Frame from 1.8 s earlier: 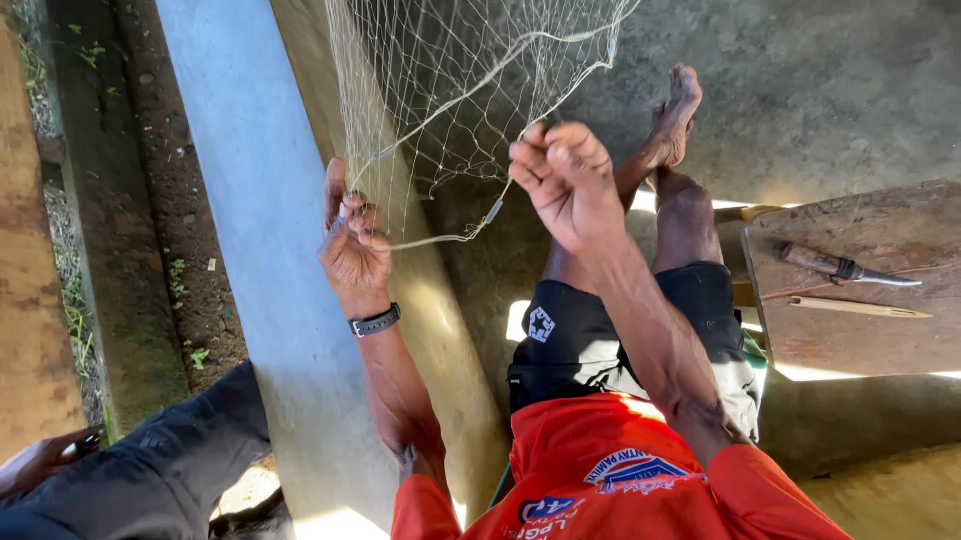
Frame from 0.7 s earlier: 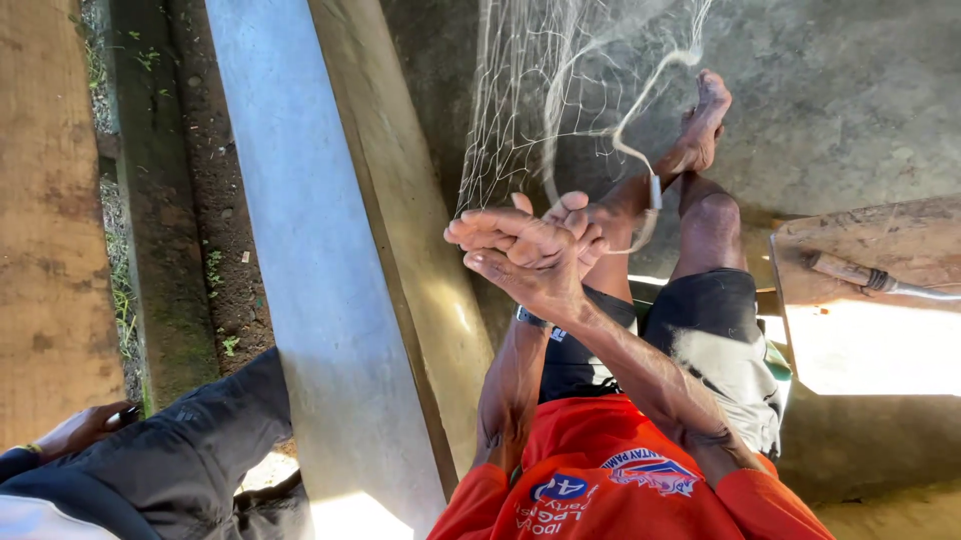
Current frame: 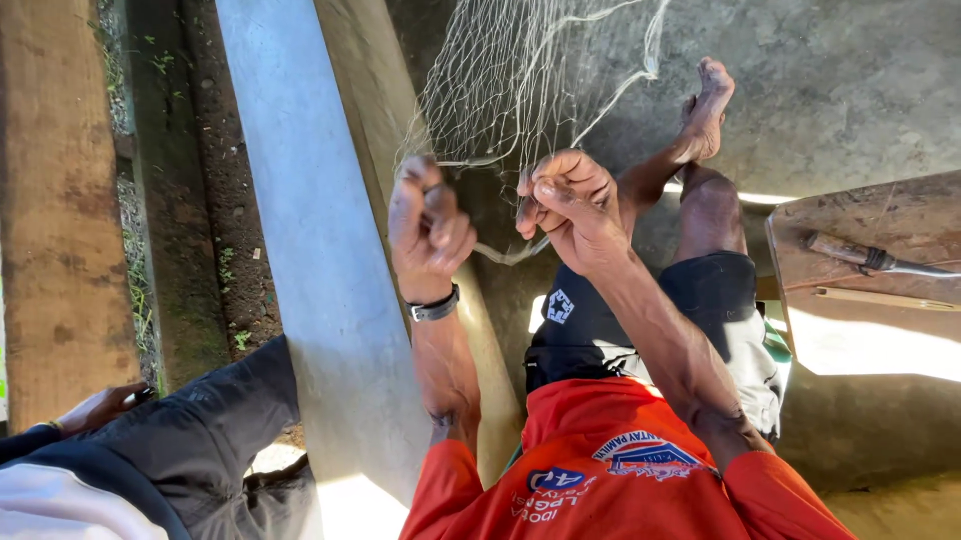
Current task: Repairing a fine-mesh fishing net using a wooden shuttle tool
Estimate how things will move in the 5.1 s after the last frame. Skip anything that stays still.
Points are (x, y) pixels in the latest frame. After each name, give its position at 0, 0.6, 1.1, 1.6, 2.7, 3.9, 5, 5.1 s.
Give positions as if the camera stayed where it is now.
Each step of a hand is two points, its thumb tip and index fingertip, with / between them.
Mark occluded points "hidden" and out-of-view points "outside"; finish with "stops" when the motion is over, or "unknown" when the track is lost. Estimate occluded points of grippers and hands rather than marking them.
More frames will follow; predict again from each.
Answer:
white fine-mesh fishing net: (518, 90) (553, 112) (538, 123) (557, 135) (568, 153) (535, 110) (524, 87) (520, 87)
left hand: (405, 184)/(428, 173) (474, 161)/(483, 151) (461, 164)/(470, 163) (485, 175)/(492, 175) (490, 203)/(504, 202) (424, 198)/(451, 166) (454, 244)/(472, 206) (443, 230)/(460, 192)
right hand: (543, 187)/(539, 177) (591, 207)/(590, 194) (640, 187)/(636, 179) (632, 189)/(631, 185) (617, 218)/(596, 218) (573, 172)/(558, 164) (537, 122)/(517, 123) (565, 142)/(542, 134)

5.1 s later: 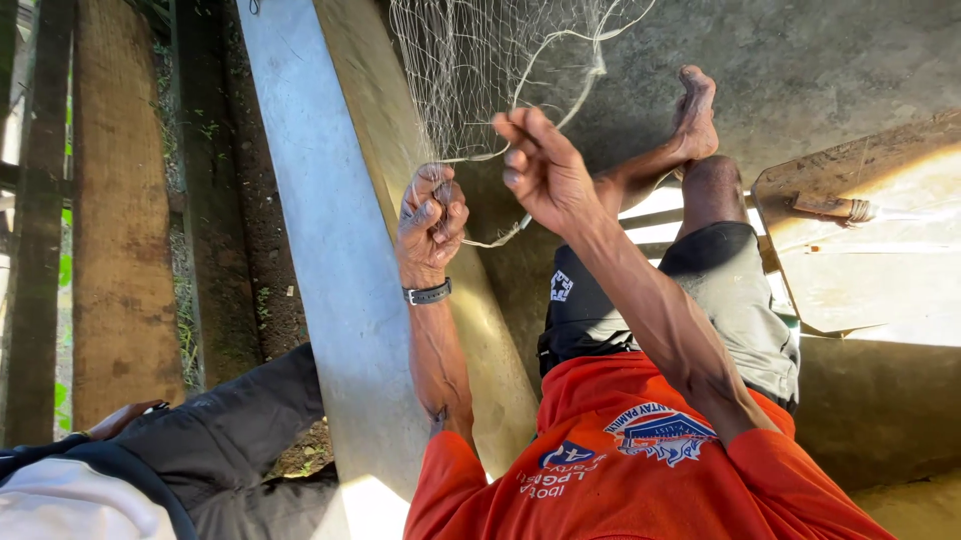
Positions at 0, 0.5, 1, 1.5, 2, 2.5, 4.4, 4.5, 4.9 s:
white fine-mesh fishing net: (488, 75) (558, 72) (557, 74) (523, 75) (545, 98) (564, 103) hidden hidden (796, 112)
left hand: (435, 203)/(448, 171) (468, 187)/(478, 158) (482, 188)/(495, 158) (496, 194)/(510, 166) (515, 187)/(520, 166) (539, 180)/(541, 158) (875, 263)/(885, 233) (889, 250)/(905, 217) (700, 294)/(712, 298)
right hand: (534, 119)/(513, 114) (598, 151)/(575, 145) (602, 146)/(581, 137) (545, 122)/(540, 121) (603, 131)/(597, 135) (650, 167)/(632, 168) unknown

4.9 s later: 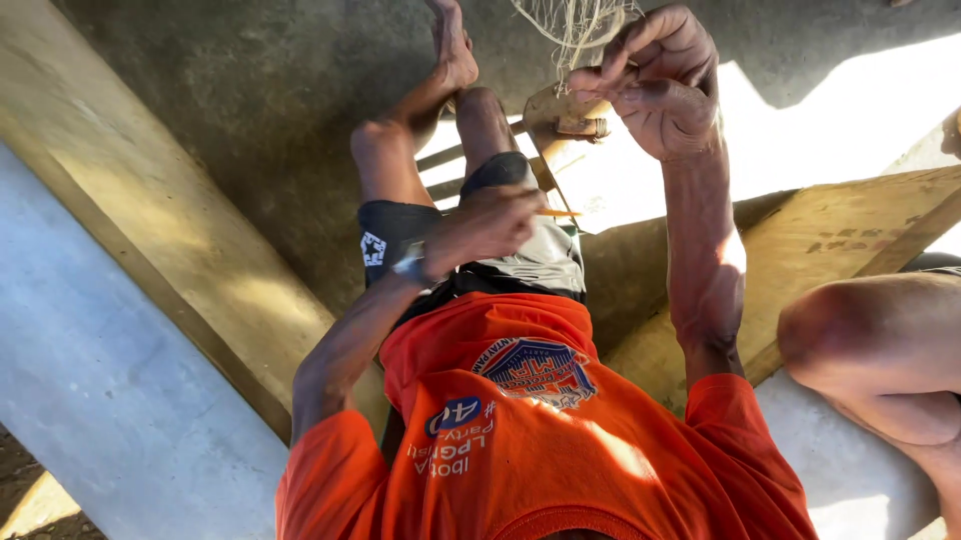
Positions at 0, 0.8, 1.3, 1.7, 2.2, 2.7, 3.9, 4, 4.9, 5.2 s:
white fine-mesh fishing net: (578, 30) (375, 1) (405, 6) outside outside outside outside outside outside outside
wooden netting shuttle: (526, 213) (293, 135) (228, 91) (128, 60) outside outside (340, 149) (342, 163) (320, 184) (321, 185)
left hand: (518, 222)/(529, 223) (297, 150)/(310, 87) (232, 91)/(249, 51) (79, 35)/(83, 7) outside outside (353, 106)/(356, 105) (361, 110)/(360, 102) (351, 119)/(351, 111) (355, 123)/(353, 111)
right hand: (619, 95)/(631, 48) (441, 79)/(404, 58) (396, 106)/(404, 77) (381, 104)/(389, 70) (384, 101)/(391, 71) (376, 107)/(384, 76) (402, 118)/(413, 80) (400, 117)/(413, 82) (384, 137)/(400, 101) (382, 125)/(399, 100)

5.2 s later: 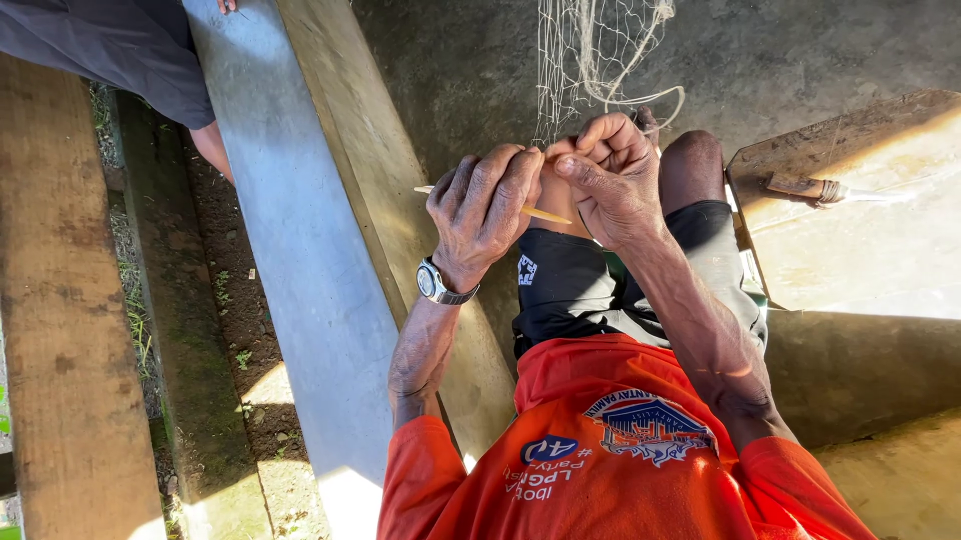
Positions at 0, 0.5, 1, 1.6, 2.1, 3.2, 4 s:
white fine-mesh fishing net: (598, 63) (611, 67) (620, 64) (602, 57) (610, 68) (622, 66) (621, 73)
wooden netting shuttle: (499, 206) (492, 184) (507, 164) (593, 169) (541, 274) (539, 194) (540, 292)
left hand: (536, 163)/(537, 153) (521, 179)/(512, 137) (534, 153)/(555, 143) (630, 206)/(584, 139) (521, 304)/(541, 284) (542, 199)/(550, 170) (538, 352)/(550, 339)
right hand: (563, 164)/(583, 145) (565, 158)/(609, 164) (571, 162)/(613, 176) (607, 165)/(600, 167) (559, 158)/(608, 164) (574, 163)/(622, 169) (576, 160)/(620, 171)

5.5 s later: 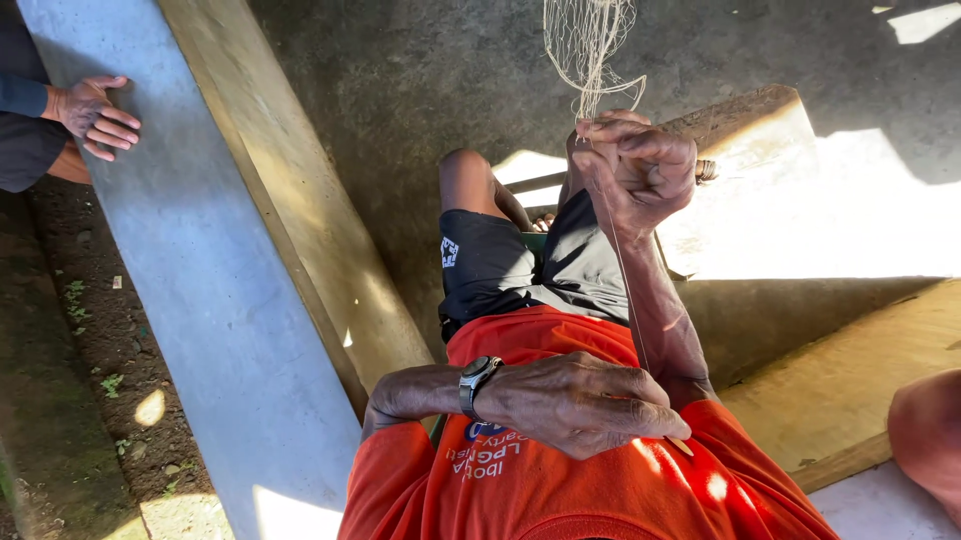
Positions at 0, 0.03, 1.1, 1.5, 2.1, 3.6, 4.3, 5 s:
white fine-mesh fishing net: (589, 52) (589, 51) (580, 38) (562, 37) (601, 44) (596, 52) (566, 26) (554, 33)
wooden netting shuttle: (638, 413) (639, 412) (535, 146) (401, 486) (439, 216) (498, 267) (508, 150) (490, 156)
left hand: (592, 379)/(618, 376) (588, 373)/(613, 370) (573, 162)/(581, 133) (408, 495)/(411, 472) (497, 191)/(507, 179) (528, 302)/(544, 297) (540, 171)/(558, 149) (510, 190)/(526, 151)
right hand: (572, 153)/(624, 154) (579, 149)/(626, 153) (564, 163)/(581, 159) (560, 120)/(585, 123) (587, 135)/(591, 130) (579, 159)/(563, 148) (578, 136)/(551, 143) (596, 178)/(557, 151)

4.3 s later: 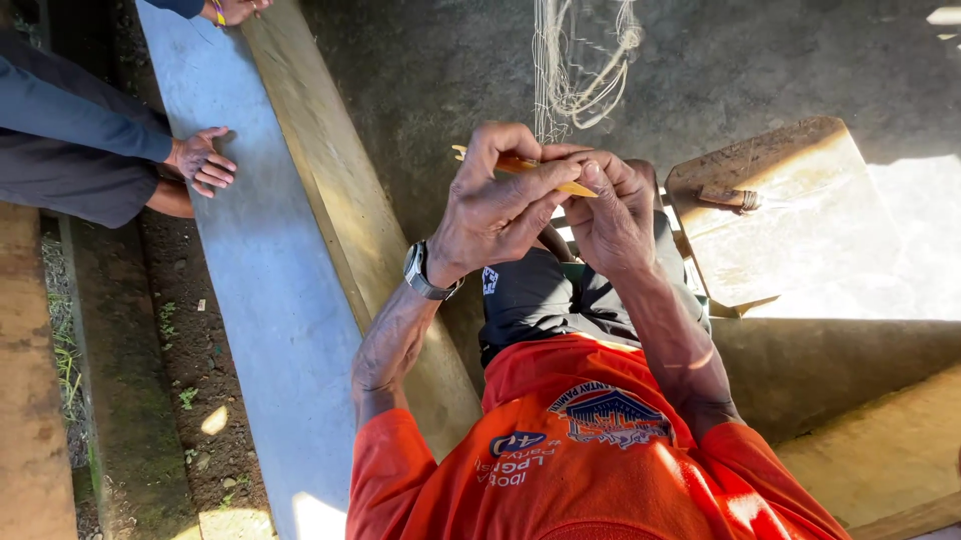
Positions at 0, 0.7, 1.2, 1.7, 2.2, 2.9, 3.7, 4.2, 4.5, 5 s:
white fine-mesh fishing net: (580, 67) (567, 74) (564, 75) (551, 77) (539, 72) (554, 68) (547, 63) (536, 47) (522, 58) (536, 69)
wooden netting shuttle: (526, 170) (508, 174) (495, 172) (479, 167) (474, 163) (550, 314) (176, 362) (426, 122) (426, 93) (559, 201)
left hand: (554, 188)/(569, 168) (525, 203)/(539, 170) (516, 192)/(535, 170) (496, 180)/(518, 175) (491, 171)/(503, 172) (584, 404)/(574, 380) (82, 408)/(22, 364) (495, 105)/(483, 107) (469, 108)/(460, 134) (603, 264)/(597, 255)
right hand: (593, 160)/(570, 167) (607, 195)/(574, 173) (621, 202)/(586, 163) (630, 220)/(580, 139) (633, 218)/(557, 135) (570, 194)/(537, 136) (497, 177)/(510, 152) (466, 189)/(461, 182) (460, 189)/(452, 189) (473, 196)/(473, 190)

